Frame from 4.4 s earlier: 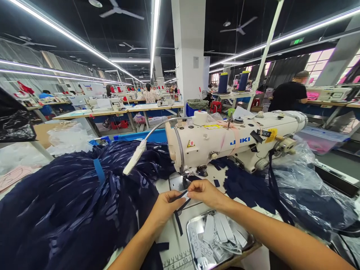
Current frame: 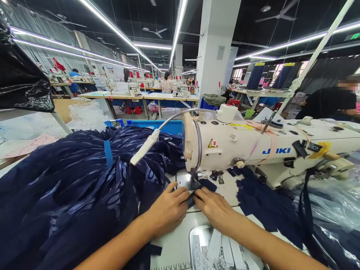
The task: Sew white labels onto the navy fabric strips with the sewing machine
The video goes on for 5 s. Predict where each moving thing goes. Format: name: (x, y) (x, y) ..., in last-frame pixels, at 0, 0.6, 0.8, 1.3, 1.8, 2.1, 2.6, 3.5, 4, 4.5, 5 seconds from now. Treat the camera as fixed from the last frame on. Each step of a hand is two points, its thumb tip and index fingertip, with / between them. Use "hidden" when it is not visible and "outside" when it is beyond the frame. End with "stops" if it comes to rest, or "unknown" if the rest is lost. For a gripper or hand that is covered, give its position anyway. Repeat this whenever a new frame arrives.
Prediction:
navy fabric strip: (191, 200) (196, 189) (197, 189) (197, 187) (196, 183) (194, 186) (194, 182) (194, 182) (193, 181) stops
small navy fabric piece: (195, 192) hidden hidden hidden hidden (197, 186) hidden hidden hidden hidden (195, 183)
left hand: (188, 207)/(186, 210) (193, 198)/(198, 200) (193, 198)/(199, 198) (195, 195)/(199, 195) (196, 192)/(199, 190) (183, 192)/(189, 191) (189, 189)/(195, 188) (184, 195)/(195, 190) (183, 193)/(193, 188) (182, 191)/(193, 187) (182, 186)/(189, 182)
right hand: (202, 204)/(196, 203) (206, 191)/(196, 185) (206, 190)/(196, 184) (206, 188)/(195, 182) (206, 185)/(195, 180) (203, 187)/(197, 183) (203, 190)/(194, 188) (204, 191)/(195, 188) (201, 192)/(194, 188) (199, 192)/(194, 187) (201, 186)/(197, 180)

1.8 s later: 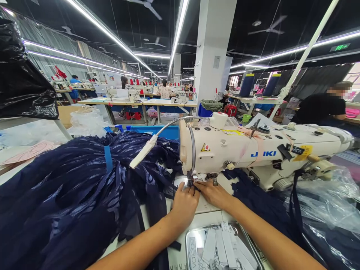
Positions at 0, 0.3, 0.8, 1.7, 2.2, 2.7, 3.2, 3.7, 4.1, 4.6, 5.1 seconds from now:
left hand: (193, 196)/(196, 194) (180, 195)/(186, 195) (186, 193)/(191, 192) (182, 198)/(192, 194) (180, 197)/(190, 191) (179, 195)/(190, 190) (180, 190)/(187, 186) (181, 186)/(186, 181) stops
right hand: (202, 189)/(193, 184) (200, 191)/(194, 187) (200, 194)/(191, 191) (200, 195)/(192, 192) (198, 195)/(191, 192) (196, 195)/(191, 190) (198, 190)/(194, 183) (204, 201)/(202, 197) (212, 198)/(202, 194) (209, 192)/(201, 193) (202, 197)/(199, 201)

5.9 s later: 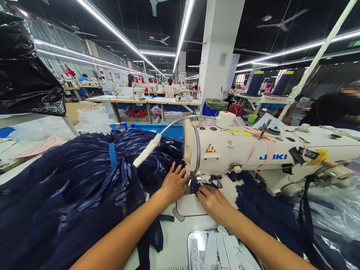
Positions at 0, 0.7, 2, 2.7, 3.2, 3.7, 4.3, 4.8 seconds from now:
small navy fabric piece: (195, 187) (201, 186) (207, 185) stops
navy fabric strip: hidden hidden (197, 213) (186, 205) (182, 205) (183, 207) (184, 204) (199, 199)
white label: hidden hidden hidden hidden (191, 209) (193, 202) (194, 205) hidden
left hand: (187, 183)/(190, 178) (170, 180)/(174, 180) (200, 209)/(199, 214) (198, 209)/(194, 212) (197, 204)/(192, 212) (198, 206)/(193, 210) (196, 207)/(189, 214) (197, 197)/(194, 202)
right hand: (204, 198)/(199, 199) (213, 188)/(207, 188) (226, 215)/(228, 220) (218, 236)/(217, 246) (194, 202)/(196, 208) (195, 200)/(196, 200) (204, 200)/(202, 198) (227, 164)/(220, 160)

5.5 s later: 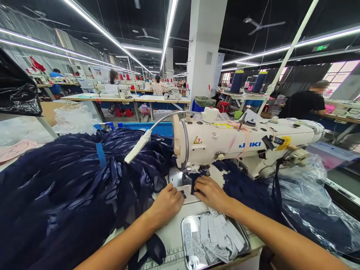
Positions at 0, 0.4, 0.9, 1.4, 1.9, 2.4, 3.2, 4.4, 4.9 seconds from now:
navy fabric strip: (183, 194) (182, 193) (183, 192) (183, 193) (186, 189) (188, 189) (189, 187) (186, 179) (185, 180)
small navy fabric piece: (193, 183) (185, 183) (184, 181) (184, 183) (186, 180) hidden hidden hidden hidden
left hand: (180, 196)/(178, 202) (179, 195)/(178, 199) (181, 193)/(180, 196) (181, 195)/(178, 201) (186, 196)/(188, 198) (187, 192)/(190, 193) (188, 188)/(189, 188) (179, 191)/(188, 186) (178, 193)/(186, 187)
right hand: (195, 192)/(196, 194) (189, 188)/(189, 192) (188, 187)/(188, 192) (188, 194)/(183, 197) (197, 188)/(188, 185) (196, 185)/(187, 181) (196, 182)/(187, 180) (193, 186)/(185, 186) (194, 188)/(186, 185)

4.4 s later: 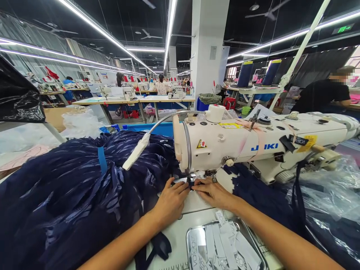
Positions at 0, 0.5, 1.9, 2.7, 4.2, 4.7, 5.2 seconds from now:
navy fabric strip: (191, 184) (190, 185) (183, 177) (186, 182) (182, 175) hidden hidden
left hand: (183, 197)/(193, 191) (183, 199)/(191, 192) (180, 188)/(180, 185) (181, 184)/(184, 181) (180, 180)/(183, 181) (175, 185)/(179, 185) (152, 206)/(158, 211)
right hand: (198, 192)/(190, 191) (199, 194)/(191, 190) (195, 189)/(195, 180) (205, 194)/(199, 195) (220, 186)/(209, 185) (248, 193)/(250, 202) (246, 209)/(249, 221)

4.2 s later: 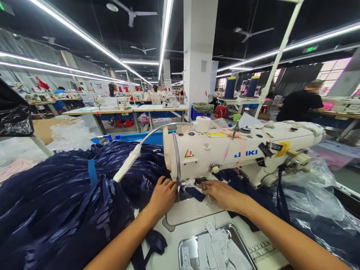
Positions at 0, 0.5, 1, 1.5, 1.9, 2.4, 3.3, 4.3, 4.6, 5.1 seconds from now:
navy fabric strip: hidden hidden (136, 268) outside (185, 217) (181, 216) (174, 217) (163, 233) (166, 227) (169, 225)
white label: hidden hidden hidden hidden hidden hidden hidden (177, 220) (178, 212) (181, 211)
left hand: (174, 190)/(176, 191) (168, 194)/(172, 195) (144, 218)/(150, 224) (151, 233)/(158, 240) (194, 221)/(186, 228) (192, 218)/(191, 219) (187, 219)/(183, 222) (179, 213)/(177, 223) (183, 218)/(180, 218) (181, 216)/(177, 219)
right hand: (212, 194)/(202, 193) (238, 200)/(239, 208) (236, 215)/(239, 228) (227, 215)/(227, 221) (217, 240)/(218, 244) (210, 263)/(211, 269) (202, 269)/(199, 267) (179, 208)/(185, 212) (182, 206)/(185, 211) (184, 204)/(187, 204)

